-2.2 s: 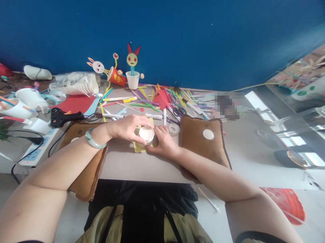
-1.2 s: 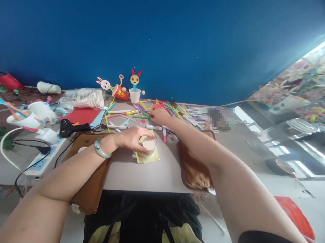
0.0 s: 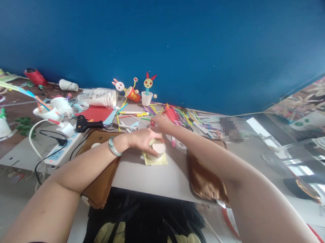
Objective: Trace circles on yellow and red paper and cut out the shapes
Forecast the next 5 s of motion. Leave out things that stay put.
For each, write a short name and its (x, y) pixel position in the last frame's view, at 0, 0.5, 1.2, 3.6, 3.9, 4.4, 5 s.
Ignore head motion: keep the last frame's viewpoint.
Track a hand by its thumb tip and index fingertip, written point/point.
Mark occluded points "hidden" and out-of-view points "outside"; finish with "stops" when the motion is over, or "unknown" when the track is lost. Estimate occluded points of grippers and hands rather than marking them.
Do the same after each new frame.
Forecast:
white marker pen: (128, 127) (129, 126) (178, 129) (201, 172) (193, 145) (170, 139) (170, 139)
left hand: (159, 157)/(163, 145) (158, 156)/(163, 144) (158, 157)/(163, 143) (158, 157)/(162, 147) (157, 159)/(158, 149) (153, 159)/(153, 151) (151, 159)/(150, 151)
right hand: (151, 127)/(151, 124) (136, 127)/(137, 128) (182, 126)/(182, 126) (196, 177)/(188, 165) (183, 150)/(177, 146) (156, 158)/(162, 147) (157, 160)/(163, 147)

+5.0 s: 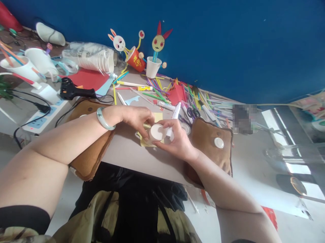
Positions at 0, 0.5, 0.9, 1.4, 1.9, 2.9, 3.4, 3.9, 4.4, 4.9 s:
white paper cup: (157, 133) (157, 133) (156, 134) (156, 134) (155, 135) (155, 134) (155, 134) (155, 133) (162, 126) (169, 124)
white marker pen: (174, 120) (173, 120) (174, 120) (173, 121) (187, 188) (145, 154) (145, 154) (161, 137) (178, 116) (201, 115)
left hand: (148, 140)/(147, 131) (151, 138)/(146, 129) (157, 138)/(159, 122) (156, 138)/(158, 131) (155, 138)/(158, 132) (155, 138)/(157, 131) (155, 138)/(158, 131) (153, 139)/(159, 130) (153, 125)/(167, 113) (148, 130)/(162, 122)
right hand: (154, 141)/(163, 128) (154, 141)/(164, 128) (154, 142)/(164, 127) (152, 144)/(162, 125) (159, 187)/(157, 168) (147, 155)/(144, 153) (145, 158)/(145, 156) unknown

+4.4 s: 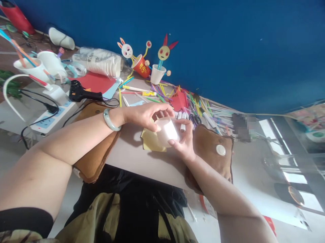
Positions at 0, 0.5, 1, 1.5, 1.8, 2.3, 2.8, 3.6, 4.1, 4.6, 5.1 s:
white paper cup: (167, 132) (174, 130) (163, 138) (162, 133) (162, 131) stops
white marker pen: (183, 123) (205, 123) (181, 126) (180, 123) (179, 122) stops
yellow paper piece: (153, 138) (154, 138) (153, 134) (155, 127) stops
left hand: (158, 130)/(172, 120) (153, 134)/(166, 127) (145, 129)/(154, 131) (147, 128)/(153, 130) (146, 127)/(157, 130) (144, 127)/(158, 129) (146, 126)/(156, 129) (157, 139)/(162, 130) (156, 139)/(157, 130) (154, 138)/(151, 132) (155, 137)/(148, 131)
right hand: (168, 141)/(178, 123) (175, 136)/(195, 124) (157, 146)/(172, 130) (156, 142)/(171, 128) (158, 140)/(171, 127) stops

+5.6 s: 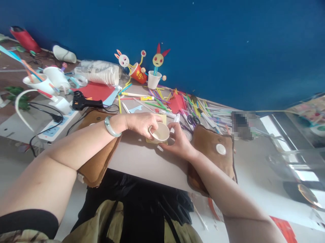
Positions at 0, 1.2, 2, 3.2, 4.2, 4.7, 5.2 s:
white marker pen: (175, 124) (165, 182) (152, 157) (153, 170) (153, 171) (152, 163) (151, 159)
left hand: (152, 139)/(147, 135) (153, 141)/(147, 134) (153, 140)/(146, 134) (156, 145)/(149, 135) (157, 141)/(146, 138) stops
right hand: (160, 143)/(167, 131) (155, 197)/(153, 187) (152, 160)/(151, 159) (152, 177)/(153, 172) (150, 176)/(151, 172) (151, 171)/(152, 165) (151, 163)/(149, 159)

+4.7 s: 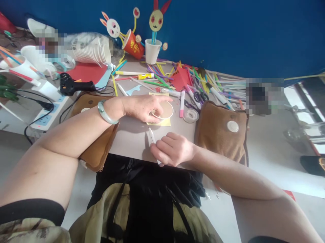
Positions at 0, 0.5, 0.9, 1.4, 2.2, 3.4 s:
white marker pen: (155, 145) (153, 141) (152, 137) (152, 144) (152, 135) (154, 136)
right hand: (154, 153)/(154, 147) (153, 145)/(152, 141) (151, 142)/(151, 139) (152, 152)/(151, 145) (149, 138)/(150, 135) (151, 140)/(154, 138)

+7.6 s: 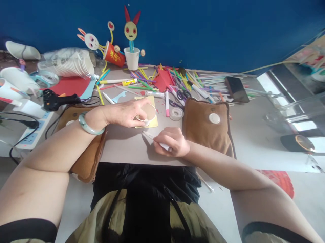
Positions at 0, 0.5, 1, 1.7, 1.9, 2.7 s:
white marker pen: (158, 142) (184, 110) (164, 104) stops
right hand: (154, 141)/(154, 144) (170, 124)/(165, 120) (155, 120)/(152, 115) (153, 120)/(153, 118) stops

